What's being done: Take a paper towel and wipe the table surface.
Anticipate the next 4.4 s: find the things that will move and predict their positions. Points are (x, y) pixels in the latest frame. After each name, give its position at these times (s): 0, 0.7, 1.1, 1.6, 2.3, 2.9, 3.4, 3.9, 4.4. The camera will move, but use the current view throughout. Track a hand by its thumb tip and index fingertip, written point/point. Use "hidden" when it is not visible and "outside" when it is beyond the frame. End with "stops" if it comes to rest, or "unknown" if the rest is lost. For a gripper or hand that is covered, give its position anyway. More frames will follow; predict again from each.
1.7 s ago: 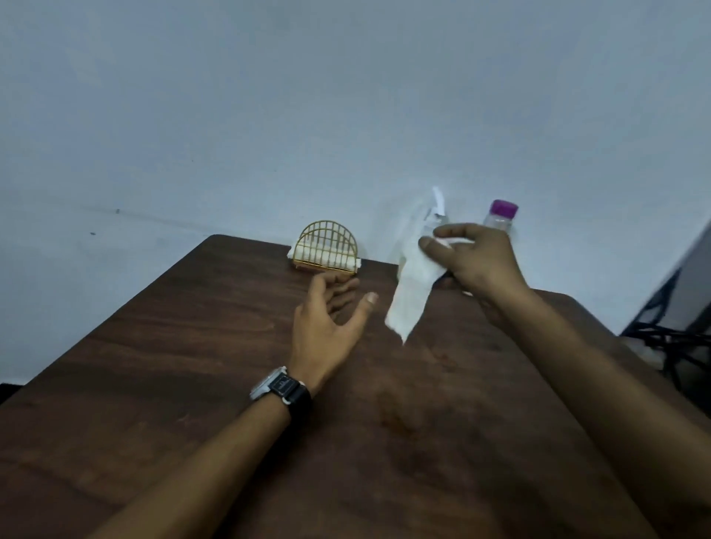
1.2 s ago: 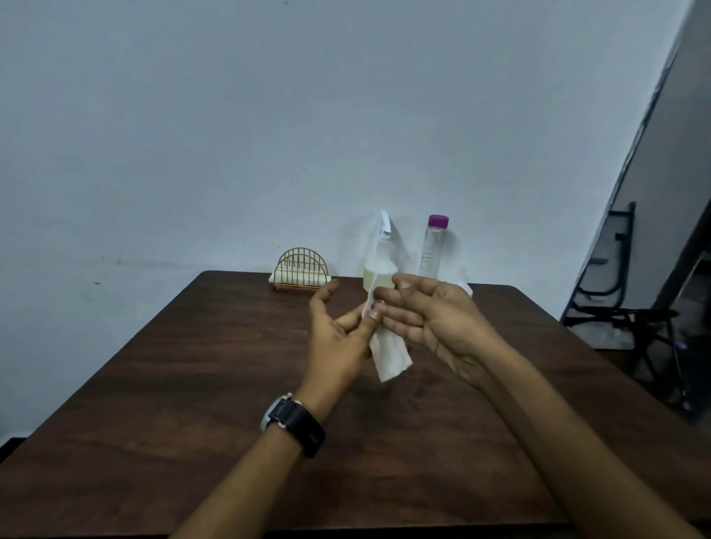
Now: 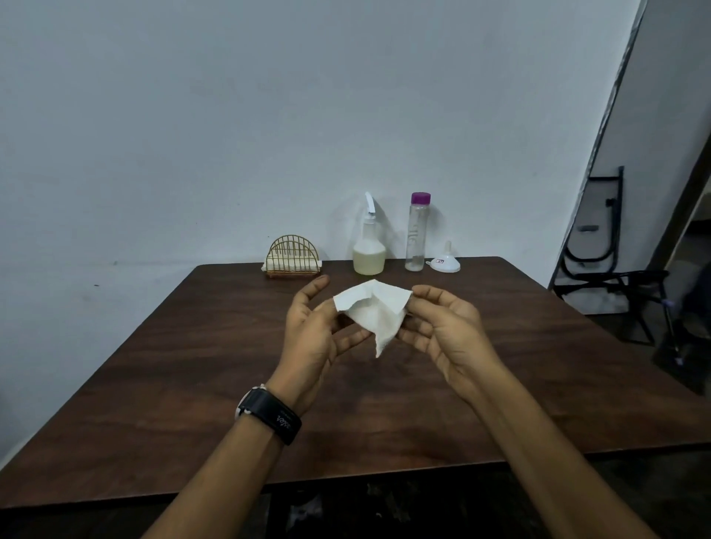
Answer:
white paper towel: (374, 310) (366, 310) (367, 313) (392, 383) (353, 362) (354, 310) (509, 317) (306, 350) (569, 365)
left hand: (349, 299)/(334, 277) (335, 277)/(330, 264) (320, 261)/(322, 244) (363, 346)/(337, 306) (294, 347)/(298, 323) (282, 341)/(274, 311) (279, 337)/(273, 313) (275, 315)/(267, 304) (277, 314)/(268, 309)
right hand: (401, 302)/(407, 293) (375, 331)/(373, 330) (394, 320)/(388, 313) (420, 369)/(429, 346) (341, 359)/(344, 334) (341, 304)/(350, 291) (486, 311)/(502, 303) (280, 388)/(277, 337) (545, 359)/(555, 343)

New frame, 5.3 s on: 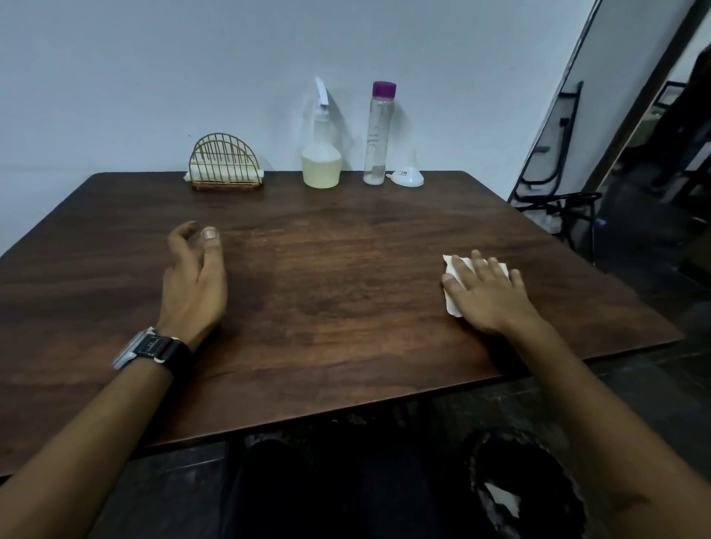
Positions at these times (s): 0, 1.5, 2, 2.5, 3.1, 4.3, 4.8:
white paper towel: (471, 283) (238, 236) (393, 246) (266, 332) (258, 335) (344, 312) (348, 265)
left hand: (209, 230)/(199, 224) (206, 231)/(223, 228) (207, 230)/(221, 229) (183, 224)/(208, 222) (187, 222)/(208, 224) (301, 274)/(293, 240) (330, 247)/(322, 231)
right hand: (447, 277)/(455, 257) (214, 246)/(218, 225) (369, 240)/(380, 224) (233, 335)/(241, 292) (224, 340)/(238, 293) (341, 287)/(344, 290) (345, 241)/(354, 208)

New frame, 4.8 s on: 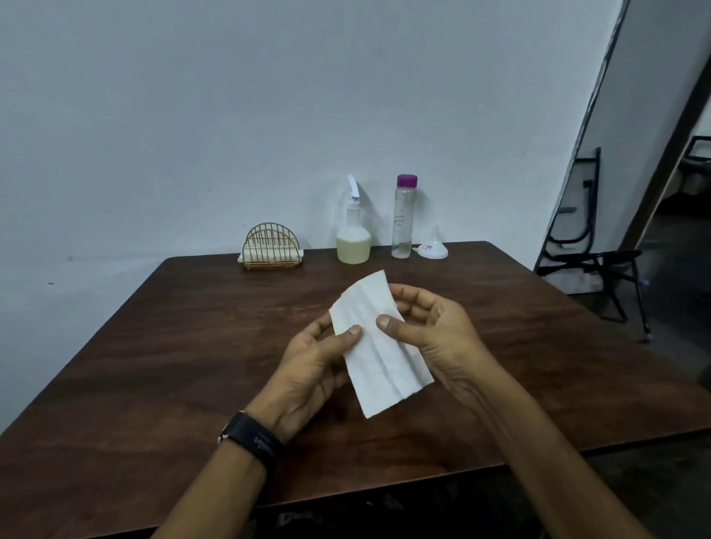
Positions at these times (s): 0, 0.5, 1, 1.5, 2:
white paper towel: (379, 345) (366, 332) (439, 345) (637, 421) outside
left hand: (363, 329)/(356, 312) (358, 314)/(362, 302) (430, 317)/(416, 286) (631, 393)/(607, 338) outside/(706, 533)
right hand: (376, 324)/(383, 295) (366, 342)/(358, 318) (458, 333)/(463, 305) (639, 411)/(642, 395) outside

